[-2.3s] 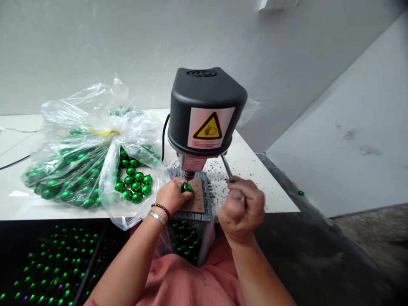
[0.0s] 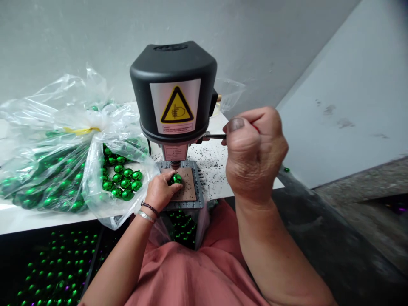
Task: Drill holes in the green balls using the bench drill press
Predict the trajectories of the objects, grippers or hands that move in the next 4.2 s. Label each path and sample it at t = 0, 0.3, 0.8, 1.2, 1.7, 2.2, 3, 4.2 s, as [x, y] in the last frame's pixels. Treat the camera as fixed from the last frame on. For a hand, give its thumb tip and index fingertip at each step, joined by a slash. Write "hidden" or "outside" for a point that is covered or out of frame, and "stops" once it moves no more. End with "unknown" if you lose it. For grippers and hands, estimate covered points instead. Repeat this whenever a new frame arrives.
drill press lever with red knob: [242, 135] [241, 156] [232, 172] [225, 178] [236, 117] [237, 117] [251, 116] [238, 81]
shiny green ball: [177, 179] [177, 179] [177, 180] [176, 179] [177, 204] hidden hidden hidden
shiny green ball: hidden hidden hidden hidden hidden hidden [164, 177] [177, 177]
left hand: [180, 185]/[178, 172] [180, 185]/[178, 173] [180, 185]/[178, 173] [180, 185]/[177, 174] [178, 205]/[177, 185] [143, 179]/[143, 169] [167, 181]/[165, 172] [179, 180]/[179, 178]
right hand: [237, 119]/[227, 131] [223, 147]/[226, 155] [219, 167]/[219, 164] [214, 175]/[216, 172] [236, 88]/[225, 111] [237, 91]/[229, 111] [238, 98]/[232, 115] [222, 58]/[232, 87]

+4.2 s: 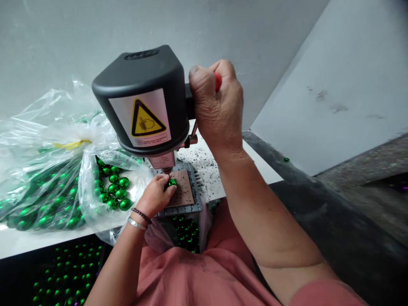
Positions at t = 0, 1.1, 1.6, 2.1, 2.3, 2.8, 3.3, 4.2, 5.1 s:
drill press lever with red knob: [213, 85] [224, 153] [220, 175] [217, 180] [215, 181] [222, 118] [221, 122] [224, 129] [213, 86]
shiny green ball: [172, 183] [172, 184] [172, 185] [171, 185] [171, 185] [164, 200] [191, 260] hidden hidden
shiny green ball: hidden hidden hidden hidden hidden hidden [148, 217] [164, 184] [173, 184]
left hand: [174, 186]/[174, 183] [176, 189]/[171, 183] [176, 188]/[171, 184] [176, 189]/[171, 185] [176, 189]/[172, 185] [166, 205]/[172, 199] [152, 191]/[164, 196] [169, 187]/[165, 180] [176, 189]/[172, 178]
right hand: [193, 64]/[208, 90] [204, 143]/[214, 151] [204, 170]/[208, 167] [204, 179]/[206, 174] [202, 180]/[204, 179] [203, 105]/[209, 118] [202, 107]/[210, 120] [202, 119]/[212, 128] [196, 65]/[208, 94]

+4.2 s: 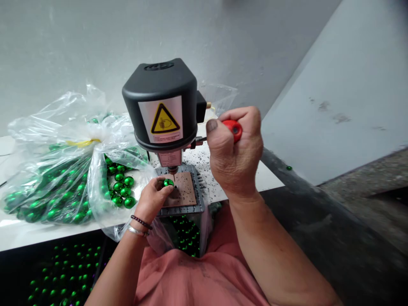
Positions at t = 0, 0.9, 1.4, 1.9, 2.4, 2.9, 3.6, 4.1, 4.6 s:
drill press lever with red knob: [229, 131] [220, 94] [227, 170] [222, 177] [220, 180] [226, 119] [225, 120] [228, 123] [225, 123]
shiny green ball: [168, 184] [176, 184] [176, 185] [176, 185] [176, 184] [176, 227] hidden hidden hidden
clear plastic bag of green balls: [182, 235] [182, 235] [182, 235] [182, 235] [182, 235] [182, 235] [182, 239] [182, 241] [178, 243]
left hand: [173, 186]/[169, 180] [179, 189]/[176, 178] [180, 189]/[178, 180] [180, 190]/[176, 179] [180, 190]/[176, 179] [179, 234]/[183, 220] [181, 265]/[185, 258] [180, 267]/[180, 258] [156, 280]/[162, 266]
right hand: [211, 122]/[219, 129] [207, 76]/[216, 100] [210, 163]/[216, 165] [209, 174]/[212, 167] [207, 177]/[209, 176] [212, 103]/[225, 121] [211, 101]/[221, 120] [210, 109]/[224, 127] [210, 114]/[219, 124]

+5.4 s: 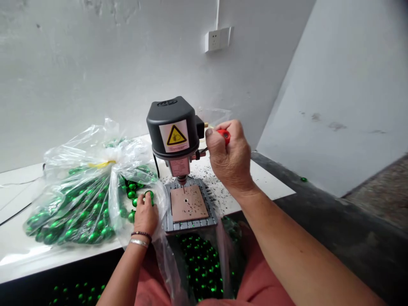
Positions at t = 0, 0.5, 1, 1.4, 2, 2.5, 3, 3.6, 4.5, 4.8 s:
drill press lever with red knob: [221, 137] [223, 138] [223, 139] [223, 140] [225, 141] [227, 160] [226, 176] [222, 187] [221, 135] [221, 136]
shiny green ball: [149, 196] [149, 200] [172, 203] [178, 199] [186, 198] [186, 198] [186, 198] [185, 198] hidden hidden
shiny green ball: hidden [144, 216] [164, 216] hidden hidden hidden hidden hidden [167, 231] [174, 212]
left hand: [152, 205]/[150, 193] [145, 195]/[151, 193] [173, 202]/[170, 199] [184, 200]/[180, 195] [190, 202]/[186, 192] [190, 202]/[188, 198] [190, 202]/[188, 198] [190, 202]/[188, 196] [163, 201]/[177, 209] [170, 207]/[172, 205]
right hand: [209, 131]/[215, 135] [210, 132]/[216, 137] [210, 133]/[216, 137] [212, 133]/[216, 138] [214, 135]/[215, 138] [215, 157]/[222, 161] [215, 173]/[214, 172] [216, 185]/[213, 182] [212, 125]/[214, 139] [210, 125]/[213, 137]

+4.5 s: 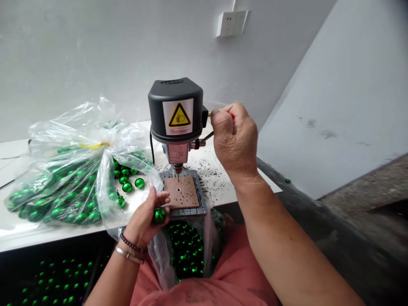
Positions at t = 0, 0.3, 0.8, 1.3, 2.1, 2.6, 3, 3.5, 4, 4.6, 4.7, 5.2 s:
drill press lever with red knob: [228, 122] [227, 122] [229, 122] [230, 123] [227, 159] [220, 174] [223, 115] [226, 115] [228, 118] [220, 101] stops
shiny green ball: [159, 215] [167, 198] [170, 185] [177, 185] [180, 187] [179, 187] [178, 188] hidden hidden hidden hidden hidden
shiny green ball: hidden hidden hidden hidden hidden hidden hidden [139, 181] [142, 178] [174, 183] [175, 183] [180, 186]
left hand: [157, 187]/[170, 195] [163, 193]/[166, 191] [175, 186]/[170, 181] [182, 189]/[177, 180] [184, 190]/[182, 181] [183, 191]/[181, 182] [181, 193]/[179, 182] [143, 180]/[137, 175] [142, 176]/[145, 176] [179, 185]/[174, 181] [180, 186]/[175, 181] [182, 191]/[178, 182]
right hand: [219, 108]/[219, 125] [217, 109]/[218, 123] [218, 112]/[219, 126] [220, 114]/[220, 127] [216, 155]/[217, 159] [214, 172]/[212, 169] [214, 100]/[216, 118] [215, 102]/[216, 116] [218, 105]/[218, 121] [210, 85]/[218, 106] stops

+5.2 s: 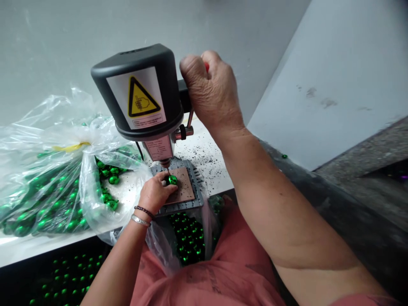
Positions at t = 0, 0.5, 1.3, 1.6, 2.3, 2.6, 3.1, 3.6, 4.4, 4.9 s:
drill press lever with red knob: [203, 71] [218, 150] [214, 160] [205, 91] [207, 89] [200, 75] [203, 74] [214, 92] [215, 162] [215, 114]
shiny green ball: hidden hidden hidden hidden [156, 188] [159, 181] [169, 180] stops
left hand: [175, 186]/[170, 176] [175, 186]/[172, 179] [175, 186]/[172, 179] [174, 193]/[171, 185] [159, 189]/[157, 184] [164, 181]/[164, 180] [174, 183]/[171, 175] stops
right hand: [183, 48]/[201, 79] [205, 140]/[209, 150] [205, 154]/[203, 155] [191, 60]/[201, 90] [194, 65]/[204, 93] [188, 55]/[203, 78] [188, 51]/[204, 77] [197, 74]/[209, 97] [204, 156]/[204, 156] [202, 110]/[204, 122]

